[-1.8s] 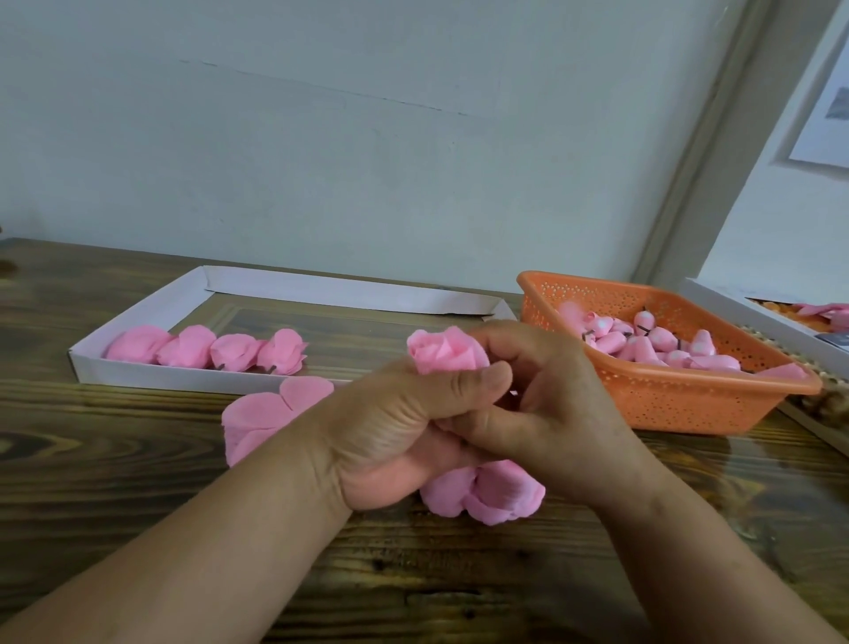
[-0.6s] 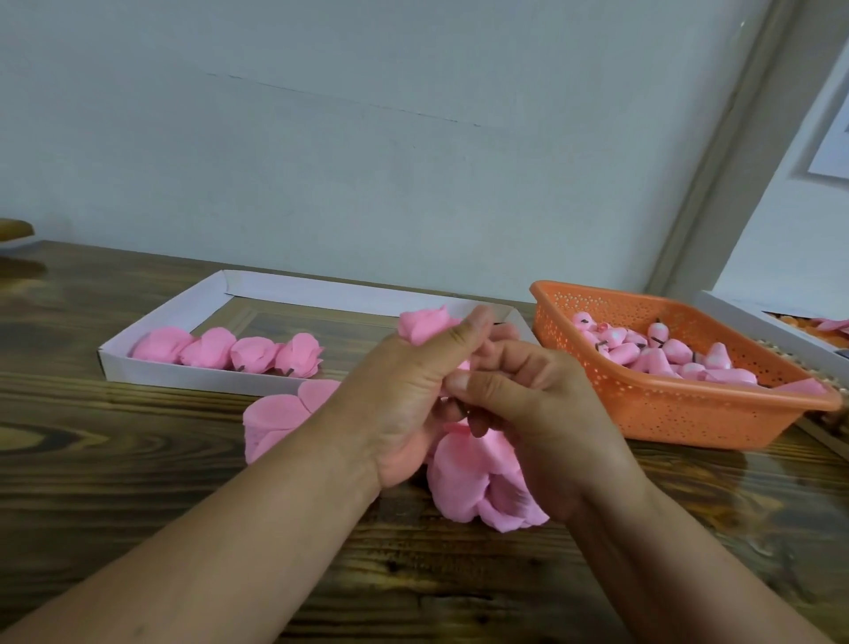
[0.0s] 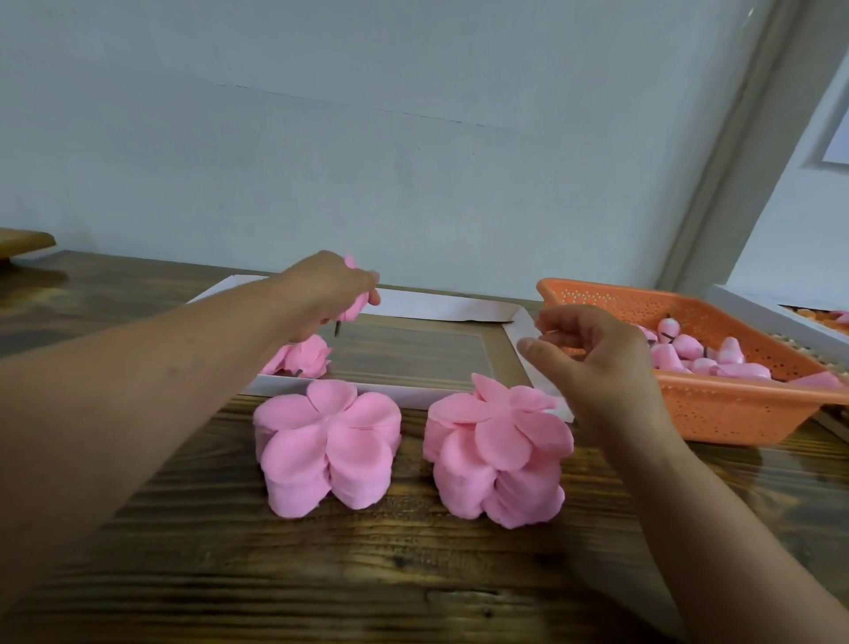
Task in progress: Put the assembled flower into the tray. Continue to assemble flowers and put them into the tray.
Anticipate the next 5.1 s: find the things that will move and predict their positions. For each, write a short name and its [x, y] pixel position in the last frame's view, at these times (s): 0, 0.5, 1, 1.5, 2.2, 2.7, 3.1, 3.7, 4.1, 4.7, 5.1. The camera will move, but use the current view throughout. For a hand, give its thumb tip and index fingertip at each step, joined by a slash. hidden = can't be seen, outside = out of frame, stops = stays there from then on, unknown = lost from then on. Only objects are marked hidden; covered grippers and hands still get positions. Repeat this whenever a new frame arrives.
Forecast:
pink assembled flower: [352, 295] [353, 366] hidden hidden hidden [370, 358] stops
pink flower bud with stem: hidden hidden hidden hidden hidden hidden hidden hidden [633, 269] [561, 347] [544, 359]
pink five-petal fabric layer: [501, 416] [501, 416] [501, 416] [501, 416] [501, 416] [501, 416] [508, 421] [499, 415] [536, 370] [521, 396] [509, 386]
left hand: [371, 274]/[368, 309] [318, 353]/[339, 354] [345, 351]/[344, 355] [348, 363]/[351, 365] [368, 361]/[355, 363] [411, 336]/[380, 317] [506, 381]/[473, 386] [481, 349]/[479, 361] [501, 310]/[499, 328] [487, 340]/[497, 351] [493, 316]/[518, 352]
right hand: [521, 337]/[534, 311] [547, 333]/[560, 315] [551, 333]/[561, 316] [551, 331]/[560, 315] [663, 366]/[671, 351] [685, 375]/[684, 362] [689, 371]/[686, 356] [676, 369]/[671, 353] [621, 284]/[628, 273] [559, 369]/[548, 347] [540, 386]/[526, 348]

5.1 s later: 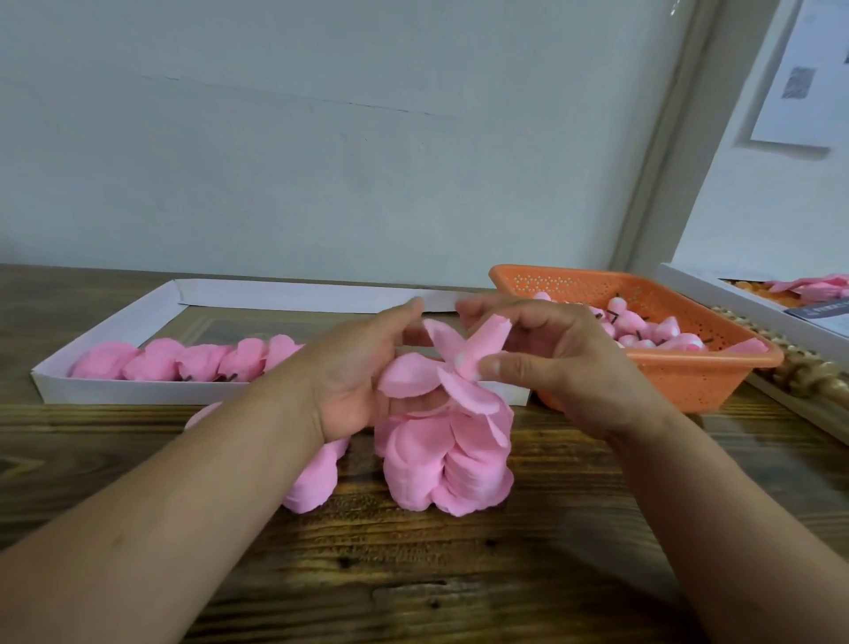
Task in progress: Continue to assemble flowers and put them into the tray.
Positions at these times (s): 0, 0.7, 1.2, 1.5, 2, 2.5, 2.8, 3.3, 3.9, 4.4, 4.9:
pink flower bud with stem: [483, 344] [480, 349] [474, 341] [468, 339] [475, 368] [476, 363] [469, 366] [476, 348] [456, 373] [466, 374] [470, 377]
pink five-petal fabric layer: [447, 373] [455, 396] [452, 397] [455, 395] [468, 420] [461, 420] [458, 418] [455, 381] [442, 402] [459, 422] [474, 428]
left hand: [433, 304]/[462, 339] [472, 352]/[478, 371] [477, 374]/[477, 371] [478, 361]/[478, 379] [487, 383]/[498, 388] [479, 377]/[490, 373] [483, 382]/[472, 377] [449, 359]/[458, 359] [438, 340]/[451, 355] [466, 338]/[474, 391] [484, 406]/[503, 411]
right hand: [480, 371]/[466, 334] [476, 377]/[477, 319] [473, 369]/[479, 352] [462, 364]/[484, 357] [478, 348]/[486, 355] [504, 325]/[489, 334] [477, 372]/[459, 365] [479, 350]/[469, 349] [457, 375]/[442, 360] [466, 384]/[475, 351] [467, 365]/[484, 371]

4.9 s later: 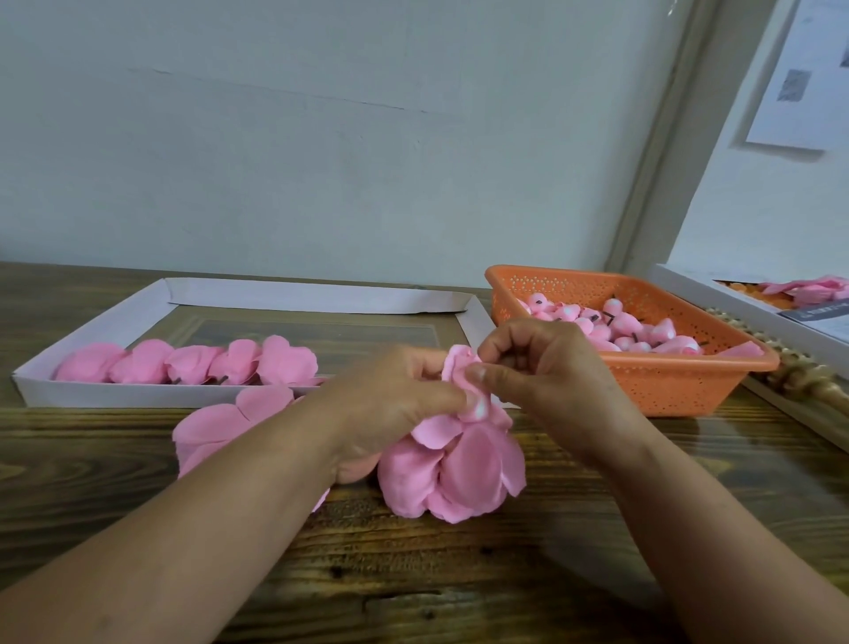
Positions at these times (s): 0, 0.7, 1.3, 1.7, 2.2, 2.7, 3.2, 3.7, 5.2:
pink flower bud with stem: [466, 381] [471, 376] [463, 390] [470, 394] [480, 385] [488, 371] [484, 367] [473, 376] [473, 376]
pink five-petal fabric layer: [470, 433] [470, 421] [461, 423] [476, 431] [476, 426] [478, 396] [464, 403] [462, 412] [469, 417]
left hand: [480, 411]/[499, 417] [479, 395]/[482, 363] [439, 368]/[456, 384] [470, 340]/[493, 406] [480, 382]/[490, 389] [443, 327]/[454, 362] [441, 340]/[466, 359] [441, 328]/[466, 349] [462, 357]/[478, 383]
right hand: [463, 369]/[480, 375] [466, 366]/[464, 367] [463, 378]/[462, 379] [463, 385]/[461, 355] [476, 359]/[487, 369] [501, 354]/[500, 361] [502, 349]/[500, 355] [482, 355]/[483, 369] [480, 351]/[481, 363]

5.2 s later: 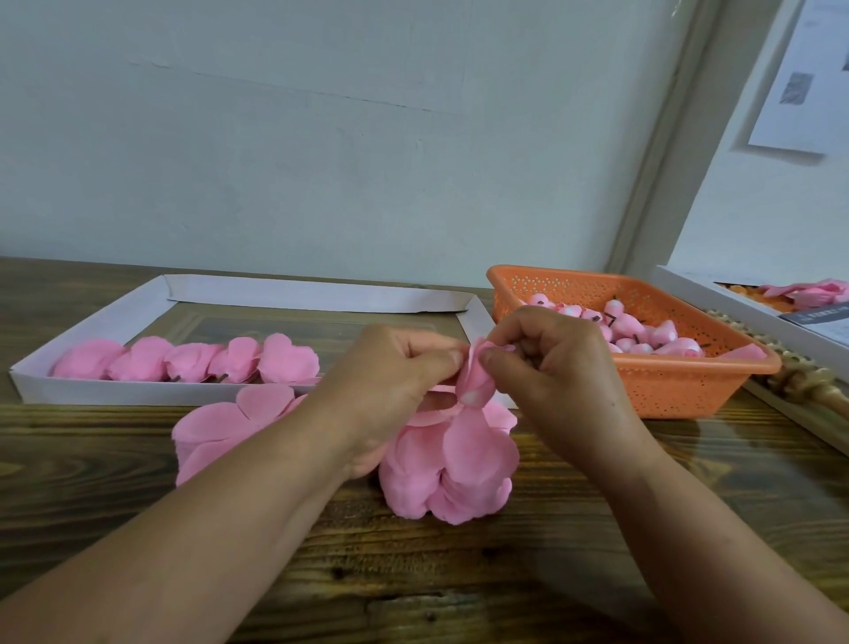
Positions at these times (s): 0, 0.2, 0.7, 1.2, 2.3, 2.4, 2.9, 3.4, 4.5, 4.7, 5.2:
pink flower bud with stem: [476, 376] [473, 380] [474, 380] [475, 374] [479, 364] [481, 363] [485, 348] stops
pink five-petal fabric layer: [471, 417] [471, 421] [470, 426] [484, 403] [485, 373] [485, 370] [488, 350] [484, 356] stops
left hand: [465, 357]/[481, 383] [471, 370]/[492, 376] [494, 376]/[491, 376] [488, 380]/[508, 377] [475, 358]/[497, 356] [488, 336]/[506, 352] [476, 340]/[499, 348] [477, 343]/[508, 346] [481, 350]/[496, 350] [485, 354]/[500, 351] [477, 345]/[489, 341]
right hand: [483, 351]/[484, 363] [478, 351]/[479, 362] [475, 356]/[475, 364] [474, 360]/[472, 371] [472, 369]/[487, 370] [470, 367]/[491, 367] [476, 373]/[499, 346] [469, 384]/[499, 345] [493, 347]/[498, 366] [497, 354]/[497, 366] [472, 341]/[487, 351]

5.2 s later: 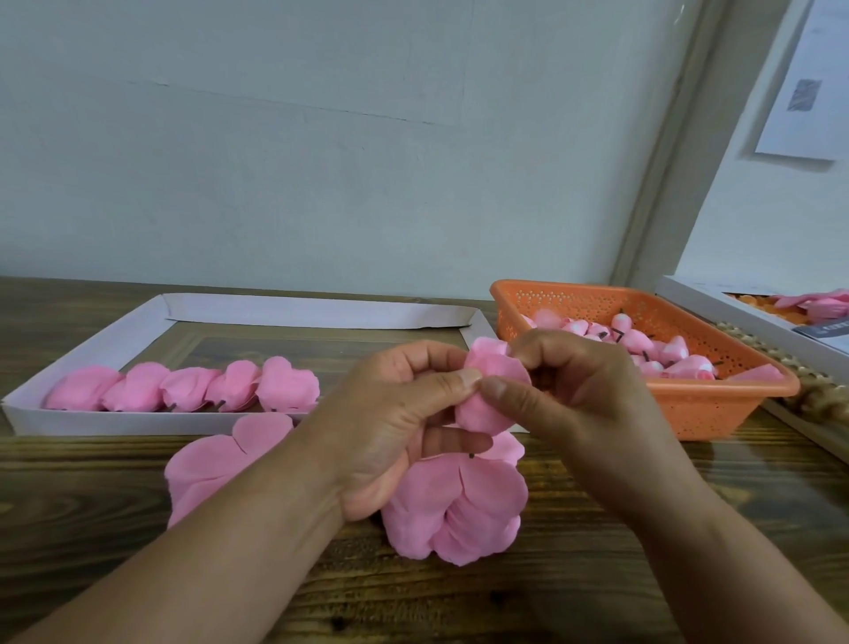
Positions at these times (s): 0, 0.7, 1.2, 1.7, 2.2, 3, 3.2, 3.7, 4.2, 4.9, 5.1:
pink flower bud with stem: [490, 388] [485, 383] [485, 395] [487, 394] [491, 402] [512, 377] [523, 378] [522, 377] [521, 379] [490, 384] [490, 376]
pink five-petal fabric layer: [490, 390] [485, 386] [485, 396] [487, 396] [491, 405] [512, 377] [523, 378] [522, 377] [521, 379] [490, 384] [490, 376]
pink five-petal fabric layer: [459, 471] [459, 471] [459, 471] [459, 471] [459, 471] [459, 471] [459, 471] [449, 462] [444, 458] [456, 439] [484, 445]
left hand: [482, 381]/[495, 372] [470, 370]/[497, 372] [483, 389]/[500, 387] [489, 387]/[504, 386] [505, 402]/[510, 392] [433, 352]/[439, 344] [423, 417]/[398, 393] [423, 427]/[433, 432] [397, 408]/[406, 429] [436, 387]/[438, 372] [455, 387]/[461, 384]
right hand: [477, 376]/[492, 384] [501, 374]/[495, 392] [491, 378]/[509, 407] [496, 385]/[503, 391] [497, 382]/[504, 371] [523, 342]/[525, 364] [536, 346]/[535, 366] [536, 346]/[534, 363] [535, 347]/[532, 364] [502, 357]/[502, 368] [508, 349]/[507, 360]

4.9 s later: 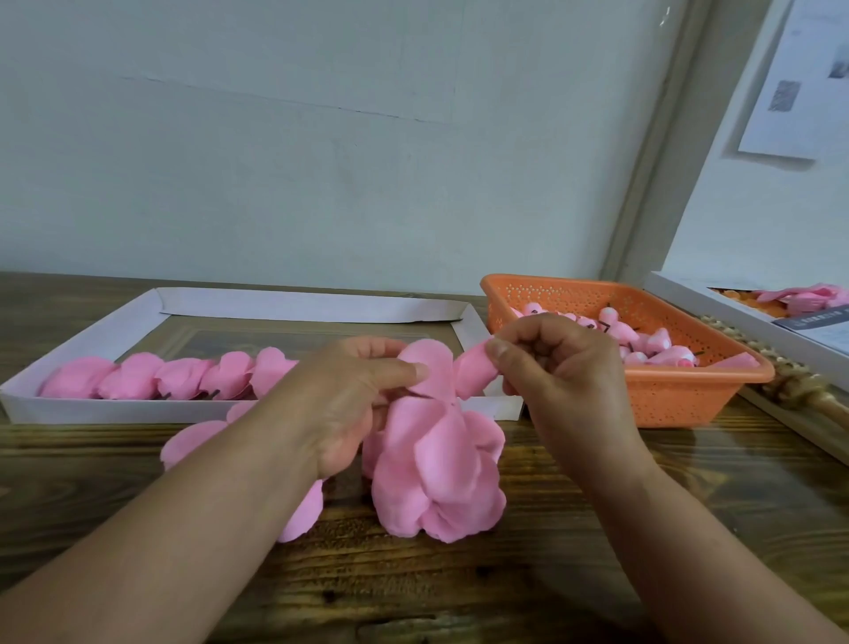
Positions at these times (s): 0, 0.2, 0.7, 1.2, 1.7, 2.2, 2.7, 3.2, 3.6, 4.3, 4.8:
pink flower bud with stem: [476, 368] [475, 360] [492, 346] [479, 358] [447, 387] [440, 384] [439, 384] [461, 373] [464, 380] [453, 392] [459, 381]
pink five-petal fabric layer: [476, 368] [475, 360] [492, 346] [479, 358] hidden hidden hidden hidden hidden hidden hidden
pink five-petal fabric layer: [439, 410] [465, 414] [444, 371] [444, 385] [438, 389] [427, 381] [430, 386] [454, 404] [458, 411] [447, 407] [469, 416]
left hand: [426, 374]/[427, 359] [443, 373]/[449, 370] [429, 338]/[440, 339] [429, 356]/[426, 359] [437, 346]/[457, 381] [437, 352]/[445, 353] [430, 355]/[448, 376] [474, 383]/[486, 378] [480, 394]/[478, 372] [442, 347]/[461, 383] [480, 391]/[493, 392]
right hand: [488, 343]/[487, 352] [493, 335]/[491, 344] [516, 322]/[510, 329] [498, 335]/[495, 343] [458, 369]/[458, 387] [453, 372]/[445, 380] [454, 372]/[450, 386] [471, 365]/[455, 373] [467, 366]/[461, 366] [457, 377]/[452, 391] [462, 371]/[457, 379]

